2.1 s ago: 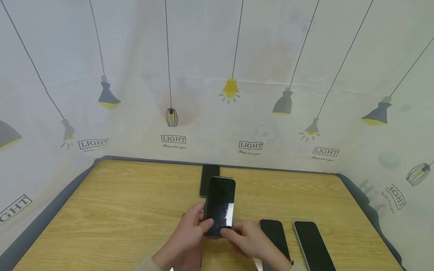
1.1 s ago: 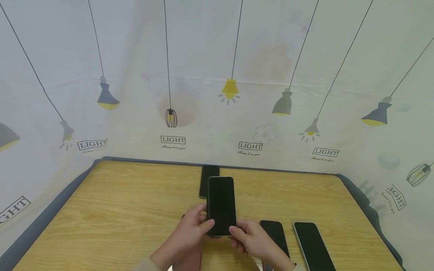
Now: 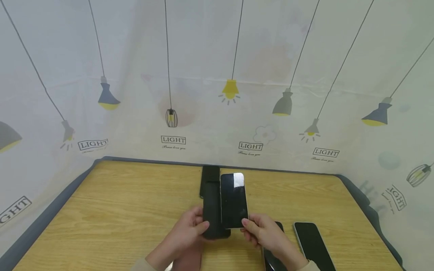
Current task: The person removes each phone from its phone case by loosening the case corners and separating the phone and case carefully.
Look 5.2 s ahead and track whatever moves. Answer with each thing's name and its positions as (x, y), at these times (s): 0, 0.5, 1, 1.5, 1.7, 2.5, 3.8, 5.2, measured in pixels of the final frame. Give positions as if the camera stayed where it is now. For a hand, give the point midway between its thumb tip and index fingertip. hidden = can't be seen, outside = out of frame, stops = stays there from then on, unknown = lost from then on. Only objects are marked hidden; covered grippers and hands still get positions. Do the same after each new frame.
silver-edged smartphone: (234, 200) (241, 192) (245, 187) (245, 187) (244, 188) (241, 187) stops
black phone case: (214, 211) (217, 217) (217, 223) (216, 230) (217, 233) (218, 234) (221, 243) (227, 246)
left hand: (212, 214) (213, 220) (213, 226) (213, 233) (214, 235) (213, 243) (217, 248) (216, 251)
right hand: (241, 220) (247, 211) (251, 204) (250, 203) (250, 203) (246, 199) (249, 198) (261, 209)

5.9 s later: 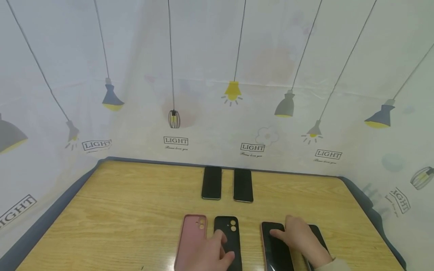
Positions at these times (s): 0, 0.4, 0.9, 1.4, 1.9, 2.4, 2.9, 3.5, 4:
black smartphone: (277, 248) (277, 247) (276, 247) (269, 243) (259, 234) (248, 231) (243, 231) (243, 237) (243, 238)
pink phone case: (264, 248) (264, 247) (262, 247) (257, 246) (259, 237) (248, 232) (243, 232) (242, 237) (242, 238)
left hand: (232, 243) (241, 245) (246, 245) (240, 239) (240, 237) (242, 236) (237, 237) (238, 243) (239, 243)
right hand: (275, 227) (274, 232) (273, 231) (266, 219) (262, 209) (254, 207) (250, 206) (252, 209) (255, 209)

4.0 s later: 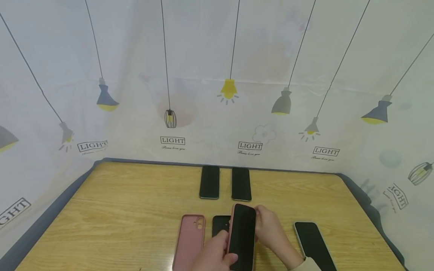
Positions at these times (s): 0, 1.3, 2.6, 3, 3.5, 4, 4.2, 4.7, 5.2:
black smartphone: (241, 237) (232, 222) (234, 220) (233, 219) (232, 217) (230, 215) (230, 215) (233, 217) (233, 211)
pink phone case: (240, 238) (232, 224) (234, 220) (233, 221) (231, 218) (229, 216) (229, 217) (231, 218) (229, 214)
left hand: (237, 243) (228, 226) (228, 224) (228, 224) (226, 220) (223, 220) (224, 220) (227, 222) (230, 216)
right hand: (253, 208) (245, 215) (237, 235) (237, 237) (237, 238) (238, 245) (237, 244) (233, 241) (239, 231)

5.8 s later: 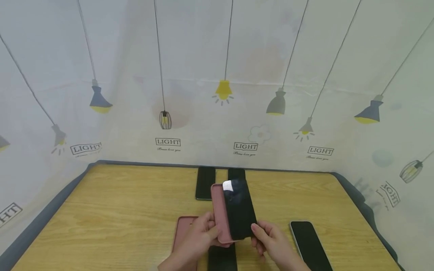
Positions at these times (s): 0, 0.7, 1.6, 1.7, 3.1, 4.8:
black smartphone: (239, 209) (259, 194) (271, 186) (270, 187) (266, 186) (265, 186)
pink phone case: (222, 213) (237, 223) (247, 234) (247, 236) (253, 238) hidden
left hand: (225, 216) (231, 227) (239, 240) (239, 241) (243, 244) unknown
right hand: (250, 226) (268, 211) (276, 199) (275, 199) (273, 198) (269, 204)

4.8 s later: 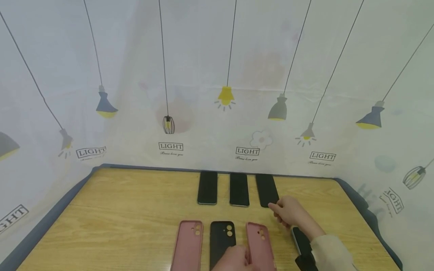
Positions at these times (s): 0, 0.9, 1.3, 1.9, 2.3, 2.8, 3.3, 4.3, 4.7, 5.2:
smartphone in white case: (302, 242) (302, 242) (302, 242) (306, 248) (307, 246) (290, 240) (267, 232) (248, 234) (249, 237) (253, 241)
right hand: (271, 209) (293, 222) unknown

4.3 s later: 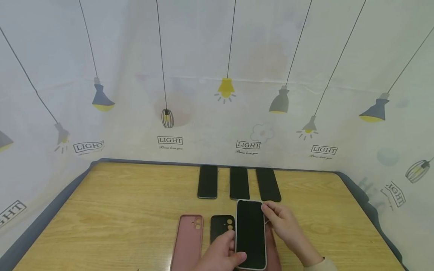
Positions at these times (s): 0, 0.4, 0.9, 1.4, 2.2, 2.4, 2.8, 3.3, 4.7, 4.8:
smartphone in white case: (251, 234) (251, 237) (252, 241) (252, 241) (248, 238) (246, 235) (240, 225) (237, 221) stops
left hand: (245, 242) (245, 245) (246, 248) (245, 249) (242, 247) (240, 242) (236, 232) (234, 229) (235, 226) (235, 225)
right hand: (257, 202) (257, 207) (260, 213) (259, 213) (257, 208) (254, 211) (249, 223) (245, 238) (242, 236) (242, 235)

